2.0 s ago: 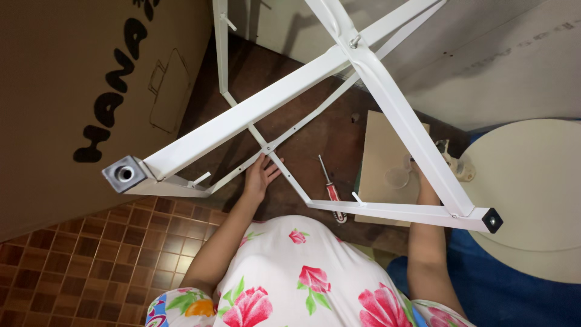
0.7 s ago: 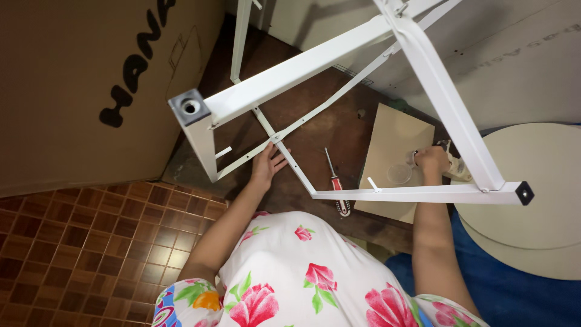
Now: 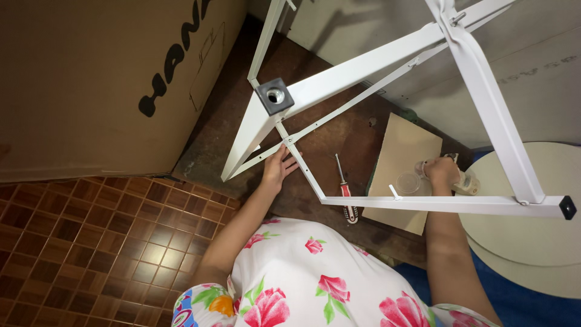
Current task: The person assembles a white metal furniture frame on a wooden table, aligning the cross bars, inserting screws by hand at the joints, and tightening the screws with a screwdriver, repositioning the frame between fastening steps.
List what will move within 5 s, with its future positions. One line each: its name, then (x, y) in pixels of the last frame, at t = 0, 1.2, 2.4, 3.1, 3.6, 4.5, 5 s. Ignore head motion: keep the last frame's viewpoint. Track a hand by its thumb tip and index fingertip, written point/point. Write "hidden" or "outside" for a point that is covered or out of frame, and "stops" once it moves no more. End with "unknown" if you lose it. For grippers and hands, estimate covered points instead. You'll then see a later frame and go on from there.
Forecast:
white metal furniture frame: (350, 100) (319, 96) (272, 94) (277, 93) (282, 91) (282, 96) (287, 98)
right hand: (427, 161)/(432, 162) (419, 166)/(422, 166) (410, 170)/(422, 171) (411, 171)/(415, 169) (382, 153)/(380, 151) (291, 138)/(289, 135) (288, 138)/(287, 135)

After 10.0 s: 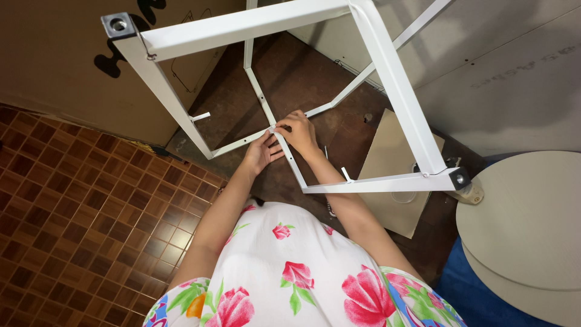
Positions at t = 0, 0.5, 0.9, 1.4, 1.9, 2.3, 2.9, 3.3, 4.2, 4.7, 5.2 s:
white metal furniture frame: (285, 95) (286, 95) (286, 95) (286, 95) (285, 95) (285, 95) (286, 95) (286, 93) (287, 86) (291, 84) (284, 86)
right hand: (276, 129)/(278, 125) (275, 129)/(279, 125) (279, 131)/(280, 123) (279, 130)/(279, 124) (279, 130)/(280, 124) (279, 131)/(278, 121) (280, 131)/(282, 123) (279, 131)/(284, 120) (322, 151)/(327, 138) (292, 140)/(278, 123) (292, 142)/(278, 124)

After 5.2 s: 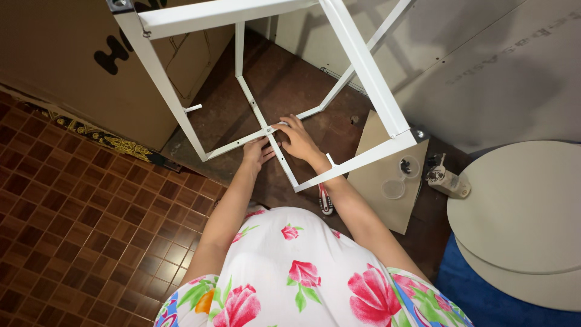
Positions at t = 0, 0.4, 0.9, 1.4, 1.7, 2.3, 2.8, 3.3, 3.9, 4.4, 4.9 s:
white metal furniture frame: (277, 91) (277, 89) (276, 84) (307, 100) (334, 118) (323, 114) (329, 75) (337, 55) (331, 58) (319, 50) (314, 49)
stars-and-stripes screwdriver: (324, 193) (324, 193) (324, 193) (324, 193) (324, 193) (324, 193) (324, 193) (324, 193) (339, 184) (435, 180) hidden
left hand: (268, 136)/(269, 132) (269, 131)/(269, 131) (265, 129)/(264, 133) (257, 125)/(256, 125) (239, 99)/(233, 94) (239, 9)/outside outside outside outside/(325, 1) outside outside
right hand: (284, 144)/(271, 125) (292, 133)/(291, 114) (457, 141)/(426, 88) (411, 229)/(419, 212) (447, 264)/(452, 244) (345, 214)/(354, 204) (290, 184)/(302, 159) (309, 209)/(305, 202) (326, 201)/(337, 191) (418, 193)/(470, 202) outside

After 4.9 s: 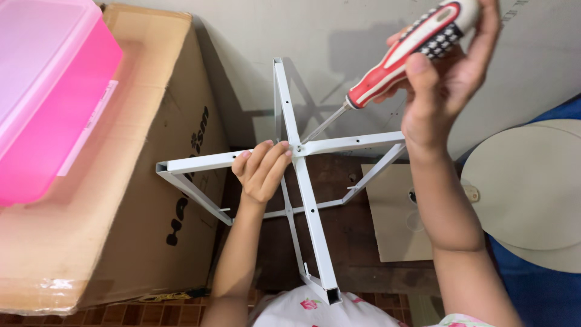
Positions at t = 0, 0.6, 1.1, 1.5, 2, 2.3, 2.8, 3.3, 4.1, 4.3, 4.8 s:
stars-and-stripes screwdriver: (395, 65) (368, 63) (314, 61) (320, 57) (317, 60) (320, 55) (313, 54) (309, 57) (319, 56) (309, 60) (315, 56)
left hand: (287, 145)/(285, 150) (282, 145)/(283, 151) (283, 145)/(283, 151) (284, 148)/(282, 154) (290, 152)/(285, 146) (296, 150)/(293, 145) stops
right hand: (415, 57)/outside (379, 51)/outside (324, 49)/outside (349, 20)/outside (329, 18)/outside (342, 7)/outside outside (320, 3)/(319, 3) (320, 26)/outside (305, 39)/(323, 7) (319, 10)/(313, 14)

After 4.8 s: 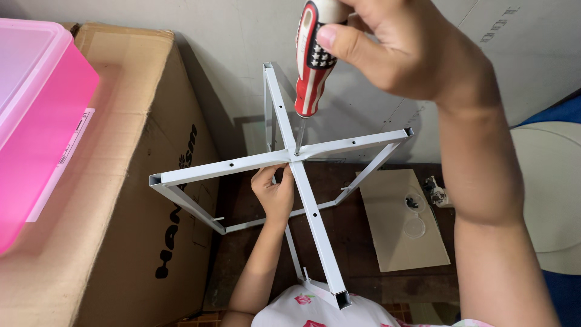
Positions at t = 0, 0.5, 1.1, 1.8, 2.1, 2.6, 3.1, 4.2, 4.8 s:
stars-and-stripes screwdriver: (313, 73) (301, 76) (304, 72) (305, 72) (305, 74) (312, 77) (326, 76) (334, 87) (325, 85)
right hand: (319, 35)/(312, 37) (312, 49)/(283, 11) (311, 30)/(306, 17) (328, 36)/(311, 15) (321, 45)/(316, 30) (328, 43)/(318, 21) (347, 45)/outside (348, 43)/(343, 35) (352, 33)/(339, 45)

